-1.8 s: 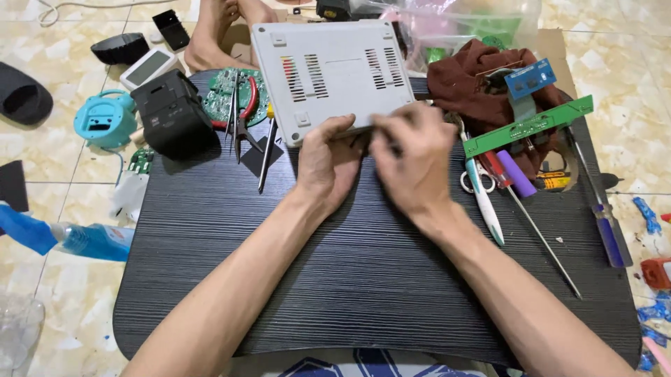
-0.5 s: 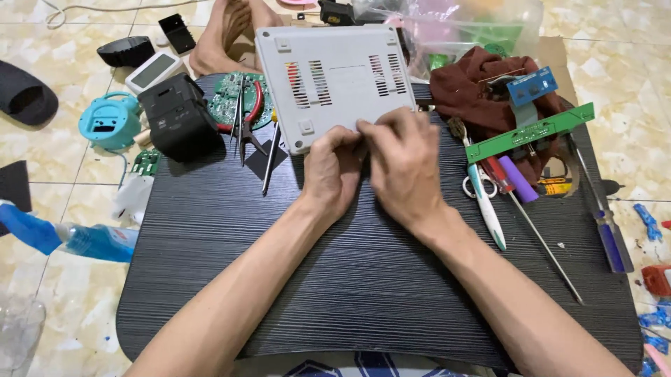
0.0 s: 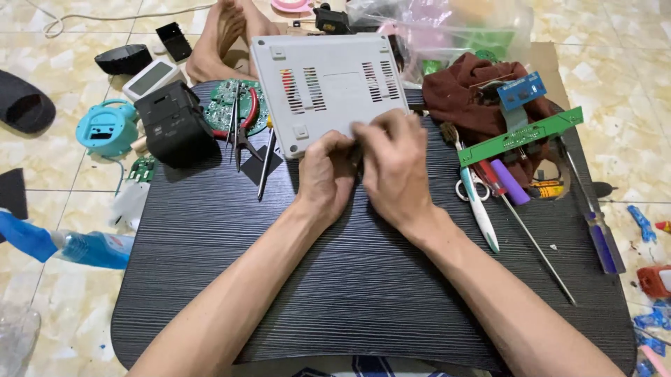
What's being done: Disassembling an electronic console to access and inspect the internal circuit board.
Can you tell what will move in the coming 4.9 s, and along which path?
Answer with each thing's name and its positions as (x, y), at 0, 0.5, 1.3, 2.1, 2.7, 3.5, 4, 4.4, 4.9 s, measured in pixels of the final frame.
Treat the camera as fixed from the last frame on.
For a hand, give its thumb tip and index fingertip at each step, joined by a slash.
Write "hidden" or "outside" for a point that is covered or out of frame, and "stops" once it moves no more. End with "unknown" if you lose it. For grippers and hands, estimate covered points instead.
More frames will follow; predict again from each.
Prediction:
left hand: (350, 138)/(346, 136) (354, 137)/(348, 132) (348, 132)/(342, 131) (352, 132)/(349, 136) (347, 131)/(343, 137) (351, 133)/(345, 136) (345, 122)/(341, 127) (342, 119)/(344, 120) (297, 98)/(327, 95)
right hand: (372, 134)/(360, 129) (380, 129)/(368, 123) (386, 140)/(380, 133) (366, 143)/(363, 141) (378, 138)/(375, 134) (367, 141)/(363, 138) (397, 131)/(396, 125) (386, 133)/(384, 127) (388, 131)/(385, 122)

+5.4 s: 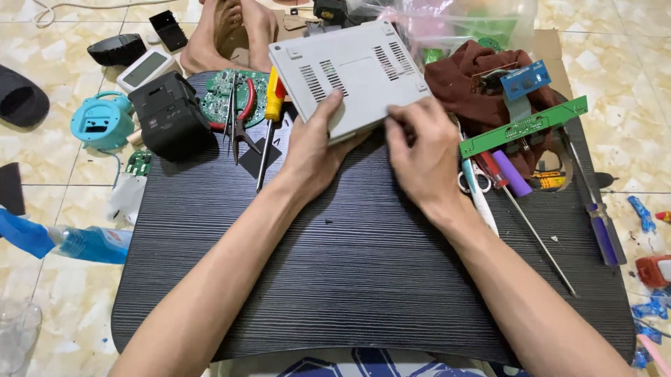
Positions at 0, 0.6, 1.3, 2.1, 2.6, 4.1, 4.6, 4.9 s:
left hand: (342, 88)/(336, 91) (346, 96)/(336, 95) (351, 93)/(337, 98) (325, 87)/(300, 84) (338, 90)/(300, 81) (323, 81)/(298, 80) stops
right hand: (387, 123)/(385, 115) (378, 129)/(375, 124) (367, 136)/(359, 126) (370, 130)/(364, 123) (372, 117)/(369, 116) (356, 122)/(352, 119) (351, 133)/(348, 128) (353, 138)/(344, 131)

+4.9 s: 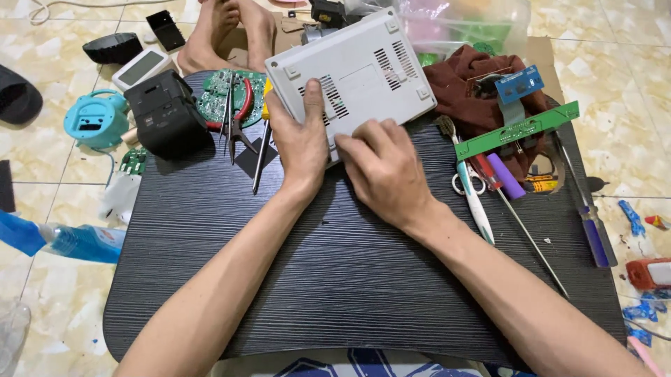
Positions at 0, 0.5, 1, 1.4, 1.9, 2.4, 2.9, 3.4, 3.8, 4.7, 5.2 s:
left hand: (318, 82)/(298, 85) (306, 83)/(297, 87) (302, 80)/(294, 88) (302, 79)/(296, 88) (311, 82)/(296, 96) (306, 84)/(297, 92) (308, 82)/(296, 93) (313, 81)/(296, 92) (309, 82)/(296, 93) stops
right hand: (352, 141)/(342, 135) (342, 159)/(336, 157) (349, 174)/(341, 172) (377, 148)/(364, 144) (370, 142)/(368, 136) (376, 137)/(376, 135) (367, 149)/(361, 144) (366, 148)/(361, 145) (359, 154)/(353, 150) (340, 163)/(336, 158) (343, 159)/(341, 153)

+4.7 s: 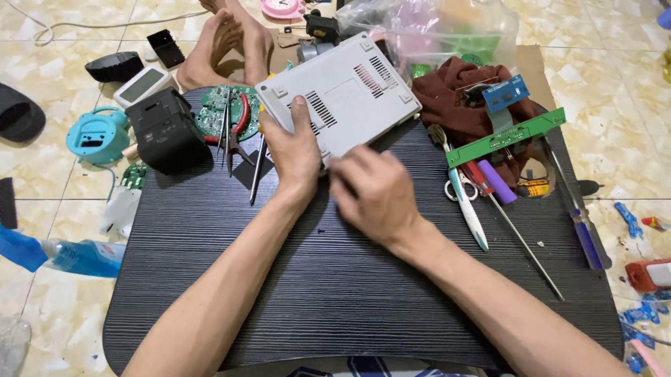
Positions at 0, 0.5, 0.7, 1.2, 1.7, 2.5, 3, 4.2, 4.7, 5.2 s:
right hand: (333, 172)/(330, 167) (337, 168)/(334, 162) (351, 152)/(349, 148) (338, 175)/(336, 169) (337, 172)/(332, 163) (338, 177)/(336, 169) (347, 166)/(343, 160) (368, 151)/(362, 145) (384, 135)/(381, 131) (390, 129)/(386, 125)

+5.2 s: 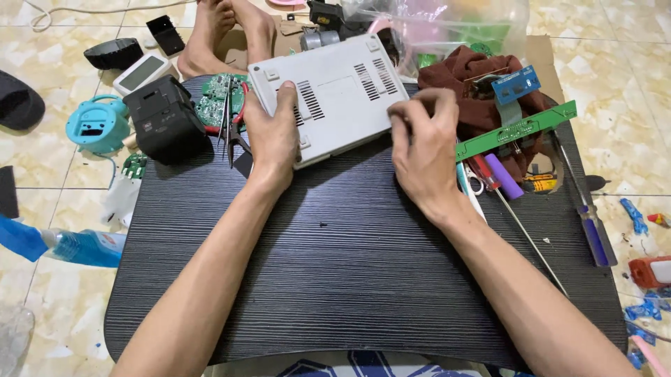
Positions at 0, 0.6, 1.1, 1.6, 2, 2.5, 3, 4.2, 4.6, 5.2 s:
light gray vented console casing: (329, 98) (318, 76) (324, 85) stops
left hand: (291, 85)/(280, 92) (312, 81)/(288, 81) (307, 76)/(292, 78) (309, 78)/(291, 77) (308, 79)/(289, 78) (310, 79)/(289, 79) (307, 71)/(291, 79) (306, 73)/(291, 77) (302, 73)/(290, 77) (305, 79)/(289, 77)
right hand: (391, 120)/(387, 115) (363, 134)/(356, 131) (356, 148)/(348, 144) (356, 146)/(352, 142) (358, 142)/(356, 138) (354, 146)/(352, 142) (346, 145)/(341, 144) (349, 135)/(344, 132) (349, 134)/(342, 133) (351, 128)/(346, 120)

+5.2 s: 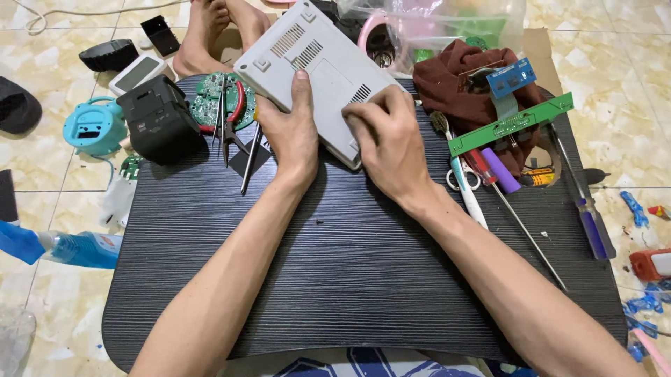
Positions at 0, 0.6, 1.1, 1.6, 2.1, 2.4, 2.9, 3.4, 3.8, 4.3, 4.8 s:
light gray vented console casing: (320, 81) (319, 76) (332, 72) (319, 71) (317, 72) (317, 71) (318, 69) (296, 71) (298, 74) (285, 78) (299, 53)
left hand: (300, 76)/(285, 74) (280, 80)/(277, 73) (328, 94)/(303, 77) (340, 89)/(291, 82) (343, 88)/(291, 83) (343, 89)/(292, 84) (343, 90)/(293, 85) (301, 76)/(268, 88) (289, 82)/(265, 89) (295, 78)/(256, 94) (314, 88)/(263, 85)
right hand: (348, 125)/(343, 117) (393, 112)/(386, 109) (374, 126)/(371, 123) (364, 137)/(357, 127) (355, 139)/(355, 132) (355, 140)/(354, 135) (355, 136)/(355, 131) (386, 152)/(386, 145) (372, 117)/(390, 93) (341, 92)/(369, 73) (338, 93)/(358, 81)

